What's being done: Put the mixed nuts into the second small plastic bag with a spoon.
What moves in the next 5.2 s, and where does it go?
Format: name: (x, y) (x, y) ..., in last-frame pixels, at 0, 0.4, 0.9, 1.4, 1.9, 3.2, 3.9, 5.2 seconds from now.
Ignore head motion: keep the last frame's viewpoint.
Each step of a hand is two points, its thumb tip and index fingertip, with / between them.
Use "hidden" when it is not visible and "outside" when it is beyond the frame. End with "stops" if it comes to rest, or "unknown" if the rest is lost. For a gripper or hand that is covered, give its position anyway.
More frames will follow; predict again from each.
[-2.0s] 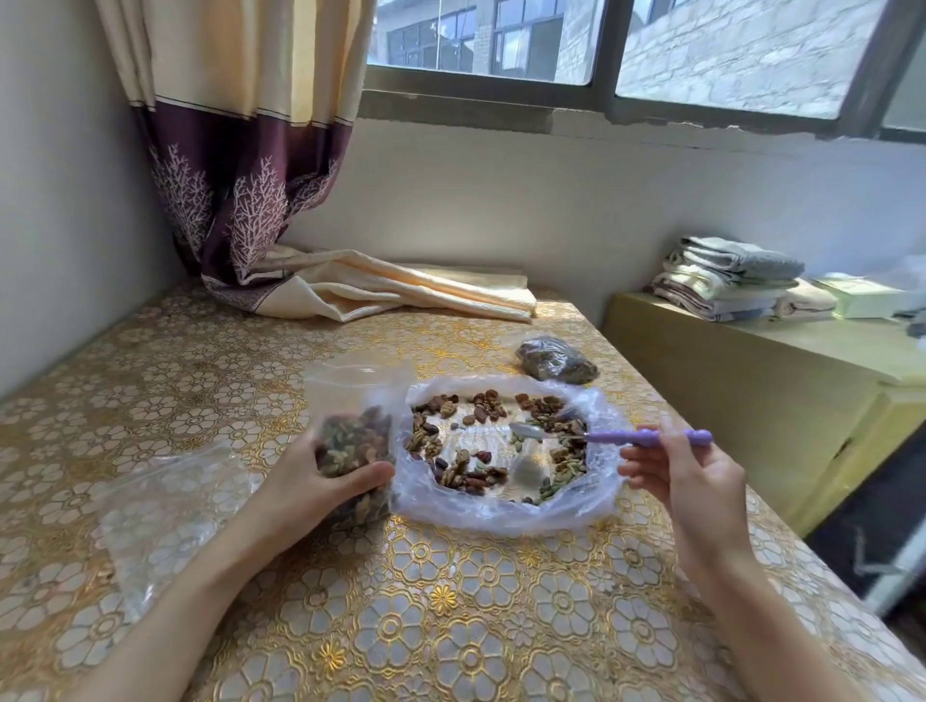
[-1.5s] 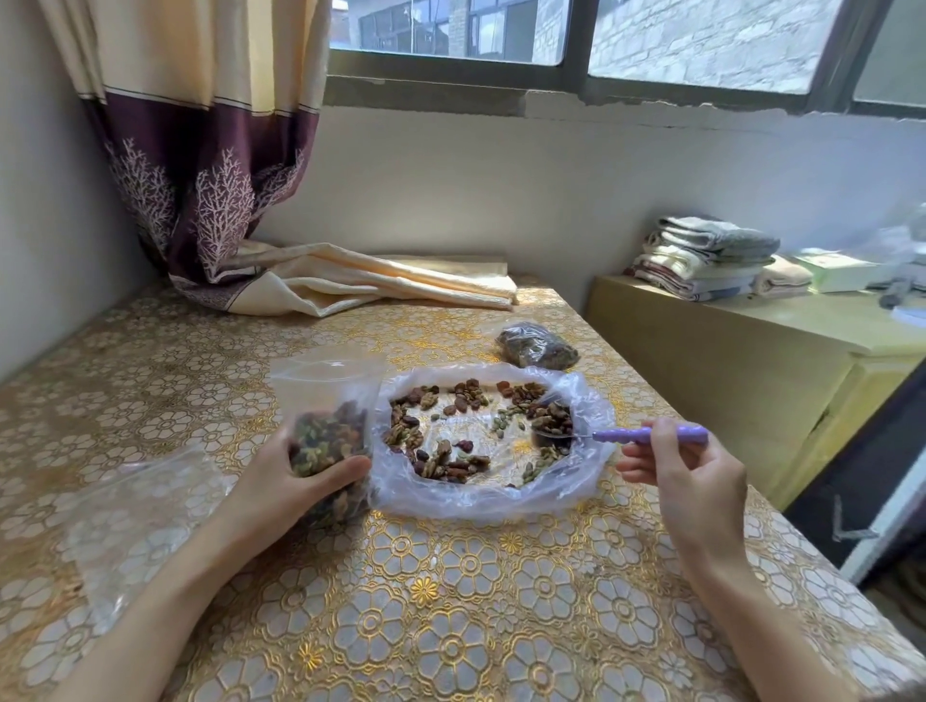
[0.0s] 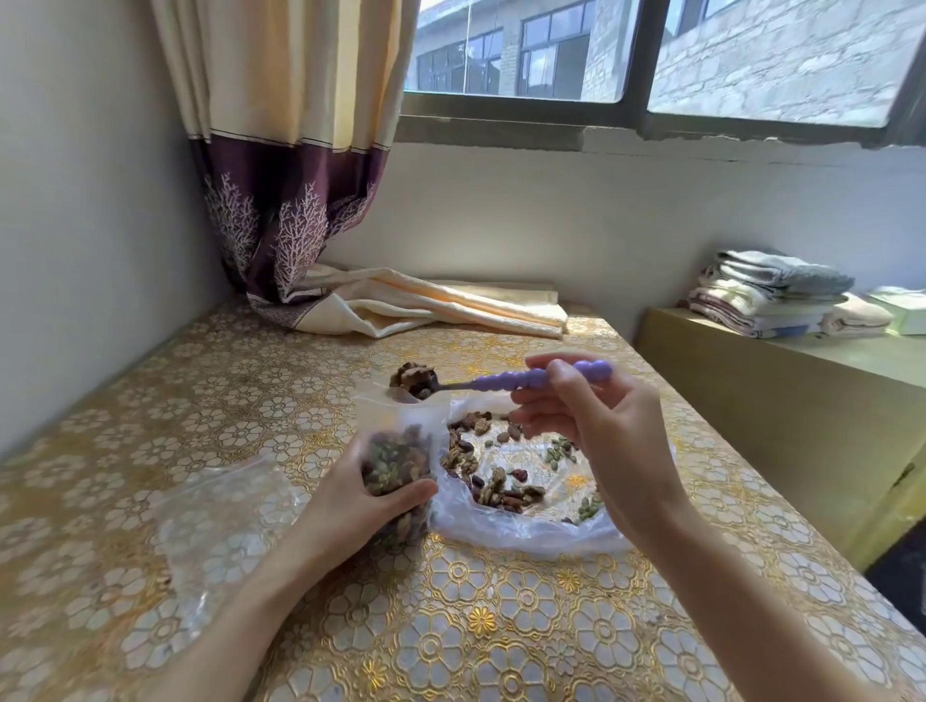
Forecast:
metal spoon with purple handle: (499, 381) (503, 382) (625, 397) (642, 421) (633, 404) (612, 436) (550, 337) (646, 439)
right hand: (549, 365)/(527, 365) (551, 379)/(530, 369) (675, 377)/(654, 387) (693, 373)/(670, 380) (668, 358)/(655, 365) (612, 388)/(609, 405) (587, 285)/(576, 301) (702, 390)/(681, 418)

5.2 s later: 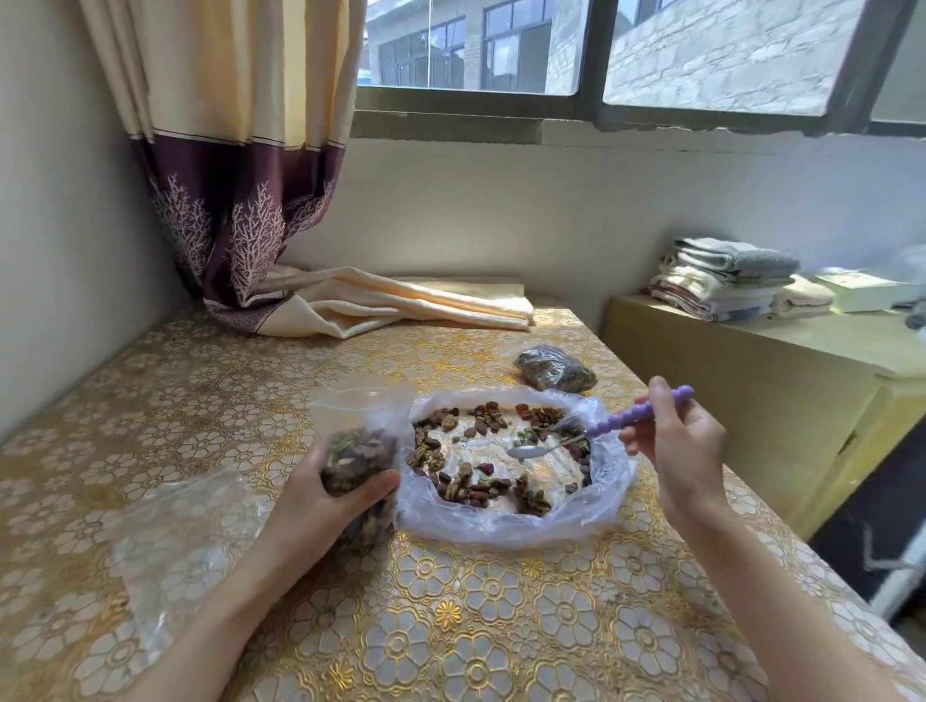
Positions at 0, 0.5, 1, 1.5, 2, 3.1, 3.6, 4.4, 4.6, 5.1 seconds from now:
metal spoon with purple handle: (603, 427) (652, 461) (631, 453) (634, 458) (589, 407) (573, 385) (599, 382) (586, 414) (576, 391) (457, 318)
right hand: (653, 378)/(635, 406) (698, 422)/(692, 439) (654, 432)/(652, 440) (665, 451)/(654, 465) (629, 391)/(611, 409) (619, 350)/(593, 370) (599, 324)/(596, 356) (592, 366)/(588, 400) (594, 341)/(588, 372) (490, 255)/(475, 291)

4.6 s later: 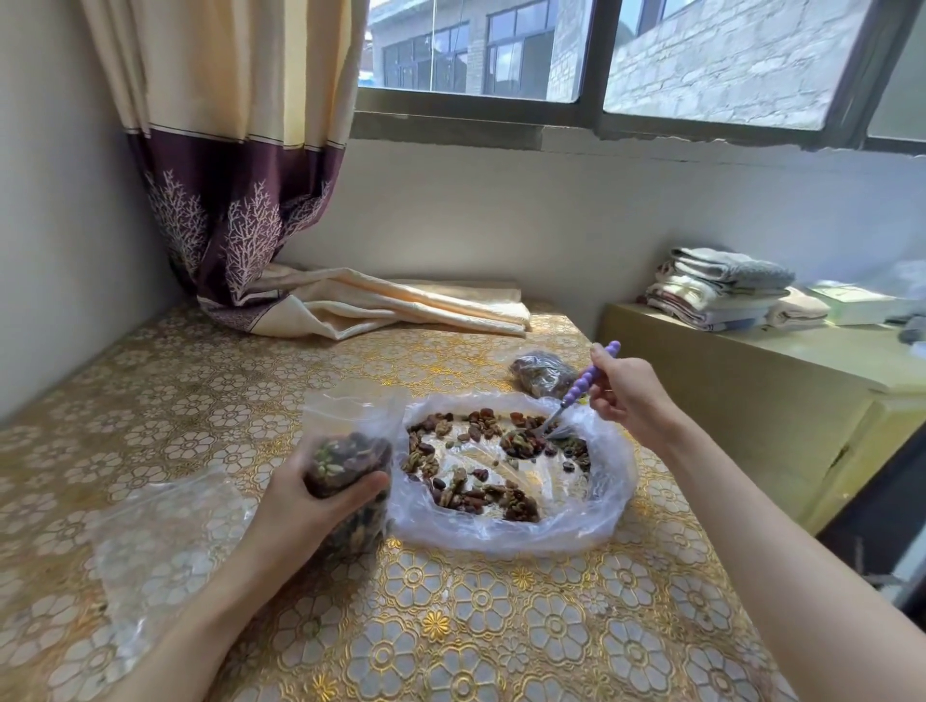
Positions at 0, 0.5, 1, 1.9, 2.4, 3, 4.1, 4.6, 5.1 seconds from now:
metal spoon with purple handle: (570, 398) (449, 322) (420, 330) (550, 445) (525, 450) (488, 330) (567, 395) (549, 432) (512, 446)
small clear zip bag of mixed nuts: (352, 473) (350, 478) (341, 479) (339, 470) (340, 472) (343, 471) (319, 475) (317, 477) (324, 474)
left hand: (386, 487)/(367, 444) (389, 482)/(369, 440) (380, 473)/(352, 433) (368, 469)/(348, 435) (370, 470)/(351, 441) (375, 471)/(353, 439) (345, 437)/(343, 415) (330, 425)/(334, 422) (361, 476)/(346, 434)
right hand: (589, 349)/(582, 379) (486, 260)/(470, 295) (469, 270)/(446, 298) (577, 391)/(566, 426) (562, 402)/(546, 435) (541, 283)/(518, 315) (615, 365)/(590, 386) (586, 385)/(568, 414) (553, 401)/(532, 435)

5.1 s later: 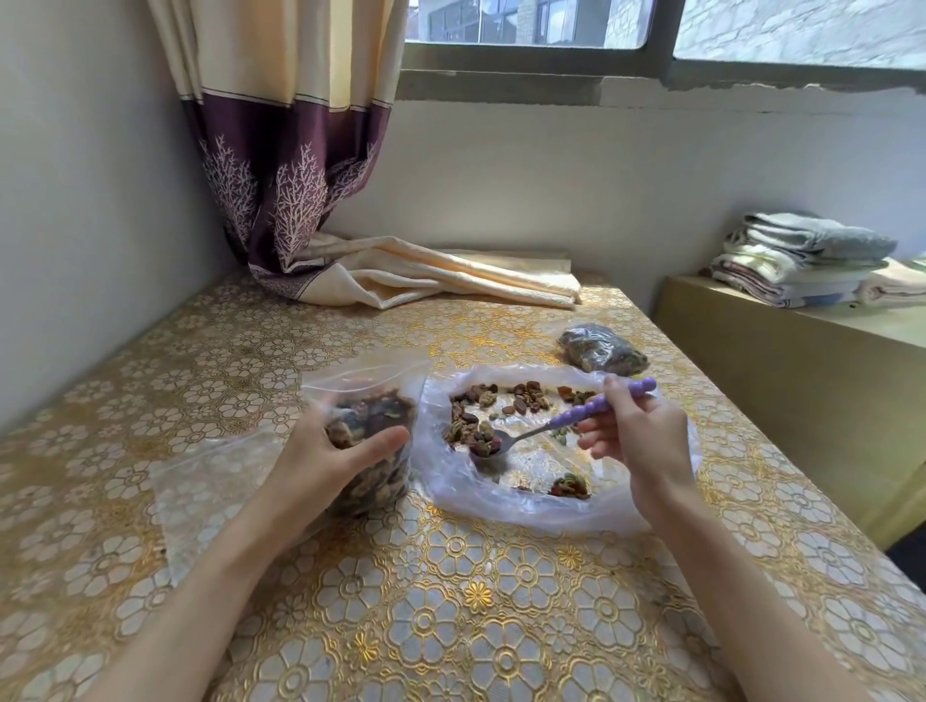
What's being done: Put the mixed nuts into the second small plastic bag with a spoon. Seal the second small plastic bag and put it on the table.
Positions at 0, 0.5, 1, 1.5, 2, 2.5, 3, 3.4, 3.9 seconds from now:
metal spoon with purple handle: (561, 420) (564, 315) (464, 327) (584, 344) (634, 421) (612, 425) stops
small clear zip bag of mixed nuts: (368, 437) (369, 435) (364, 440) (366, 435) (377, 442) (378, 443) (358, 416) (353, 449) (373, 461)
left hand: (404, 440)/(389, 398) (420, 454)/(385, 387) (403, 425)/(379, 388) (402, 427)/(387, 395) (399, 417)/(395, 390) (374, 399)/(380, 363) (325, 349)/(360, 351) (323, 405)/(347, 395) (342, 408)/(355, 406)
right hand: (609, 373)/(583, 409) (628, 278)/(591, 312) (518, 285)/(491, 310) (644, 322)/(624, 337) (699, 392)/(687, 410) (588, 371)/(583, 366) (412, 351)/(401, 353) (399, 390)/(388, 391) (424, 392)/(404, 408)

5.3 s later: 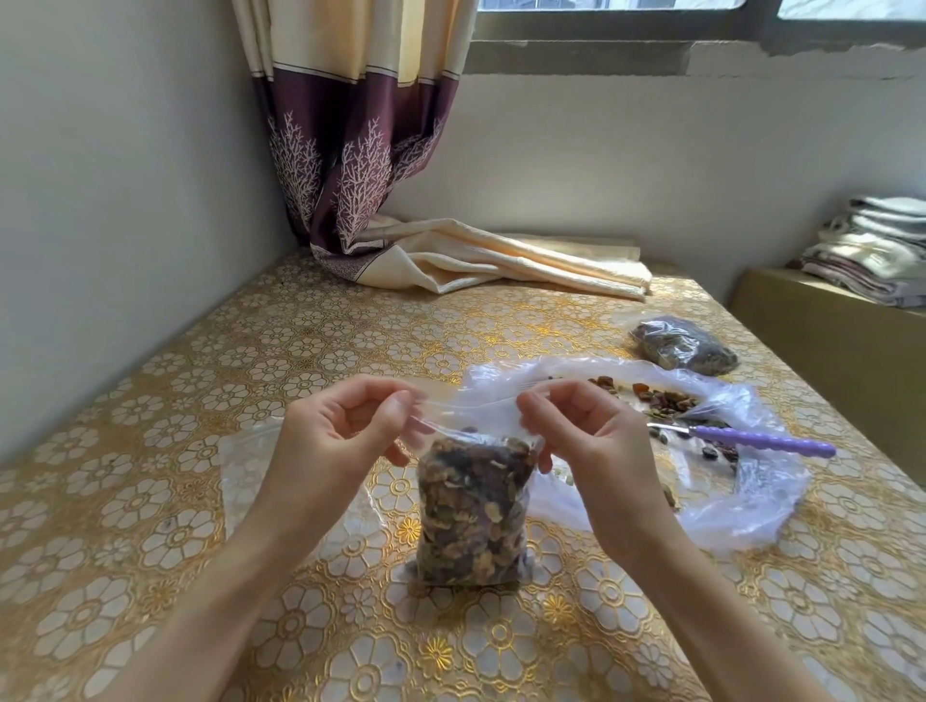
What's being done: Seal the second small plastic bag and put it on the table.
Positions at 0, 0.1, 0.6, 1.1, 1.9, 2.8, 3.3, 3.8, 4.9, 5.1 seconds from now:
small clear zip bag of mixed nuts: (473, 492) (473, 492) (472, 494) (472, 494) (471, 499) (476, 504) (480, 491) (479, 486) (597, 302) (612, 308)
left hand: (414, 402)/(430, 400) (423, 408)/(427, 407) (436, 413)/(443, 402) (444, 419)/(455, 416) (467, 426)/(471, 430) (492, 427)/(478, 423) (438, 419)/(436, 414) (483, 513)/(477, 441) (410, 450)/(408, 406) (410, 445)/(406, 403)
right hand: (520, 401)/(515, 415) (522, 402)/(516, 414) (505, 405)/(506, 414) (489, 416)/(492, 422) (475, 426)/(478, 430) (470, 427)/(469, 425) (518, 408)/(524, 408) (541, 390)/(534, 395) (594, 319)/(616, 285) (608, 318)/(623, 290)

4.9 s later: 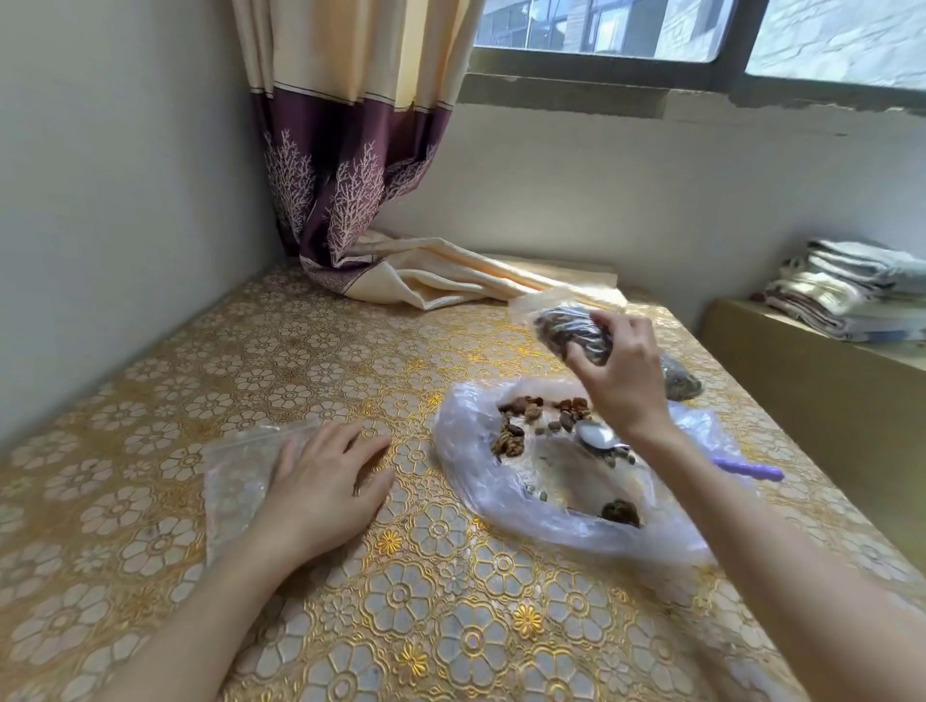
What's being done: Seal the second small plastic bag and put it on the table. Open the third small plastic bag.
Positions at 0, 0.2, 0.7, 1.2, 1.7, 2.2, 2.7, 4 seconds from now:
small clear zip bag of mixed nuts: (573, 329) (588, 334) (577, 354) (579, 363) stops
empty small clear zip bag: (268, 492) (268, 492) (268, 492) (289, 510) (280, 369) (392, 410) (393, 418) (403, 426)
left hand: (392, 462)/(391, 420) (393, 458)/(390, 417) (392, 454)/(391, 415) (310, 445)/(272, 404) (188, 357)/(179, 354) (410, 446)/(420, 432) (406, 449)/(414, 446) (389, 432)/(400, 441)
right hand: (571, 343)/(592, 313) (584, 342)/(599, 316) (572, 362)/(583, 343) (355, 478)/(346, 436) (387, 454)/(378, 426) (415, 437)/(401, 426) (405, 443)/(393, 448) (403, 457)/(396, 469)

